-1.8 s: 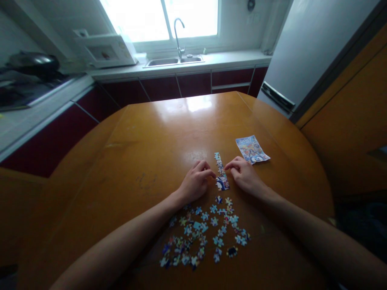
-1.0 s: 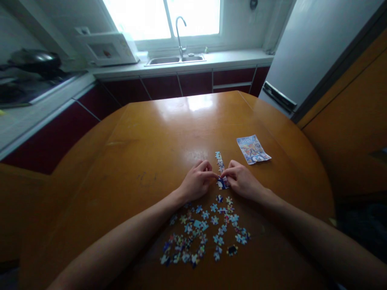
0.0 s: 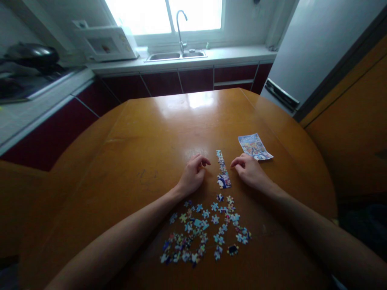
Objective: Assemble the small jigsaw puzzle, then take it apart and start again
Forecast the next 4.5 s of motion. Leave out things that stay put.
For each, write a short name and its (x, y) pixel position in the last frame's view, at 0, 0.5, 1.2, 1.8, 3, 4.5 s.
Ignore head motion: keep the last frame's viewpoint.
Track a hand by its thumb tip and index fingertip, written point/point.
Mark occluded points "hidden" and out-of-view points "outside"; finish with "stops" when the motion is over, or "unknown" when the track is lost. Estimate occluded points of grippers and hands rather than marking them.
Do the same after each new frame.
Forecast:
small blue patterned jigsaw piece: (246, 232) (246, 232) (246, 232) (246, 232) (246, 232) (251, 224)
right hand: (236, 165)/(231, 169) (237, 165)/(232, 169) (238, 166)/(232, 169) (238, 166)/(233, 169) (236, 168)/(231, 171) (258, 228)/(253, 230)

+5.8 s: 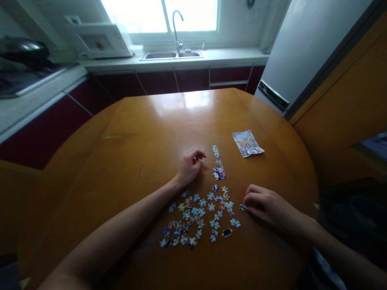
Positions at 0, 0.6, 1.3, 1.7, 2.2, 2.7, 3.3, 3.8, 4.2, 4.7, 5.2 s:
small blue patterned jigsaw piece: (242, 207) (220, 164) (217, 167) stops
left hand: (197, 162)/(205, 159) (200, 164)/(209, 163) (205, 167)/(215, 169) stops
right hand: (249, 207)/(249, 210) (220, 166)/(220, 166) (217, 168)/(216, 167) (222, 165)/(217, 168) (221, 167)/(216, 169) (225, 163)/(219, 165) (225, 162)/(220, 166) (224, 163)/(219, 167) (224, 166)/(217, 169) (224, 164)/(218, 167) (224, 165)/(217, 170)

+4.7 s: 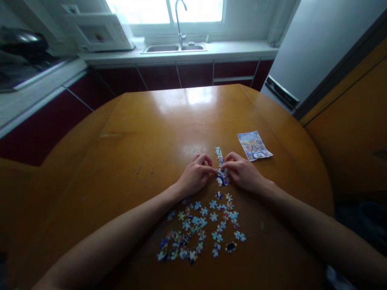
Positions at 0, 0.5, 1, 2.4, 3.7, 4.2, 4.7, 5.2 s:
left hand: (209, 171)/(219, 175) (208, 171)/(219, 175) (210, 170)/(217, 175) (199, 168)/(213, 163) stops
right hand: (229, 168)/(222, 171) (228, 170)/(220, 175) (228, 170)/(220, 174) (234, 159)/(230, 164) (235, 160)/(230, 164) (233, 163)/(228, 166) stops

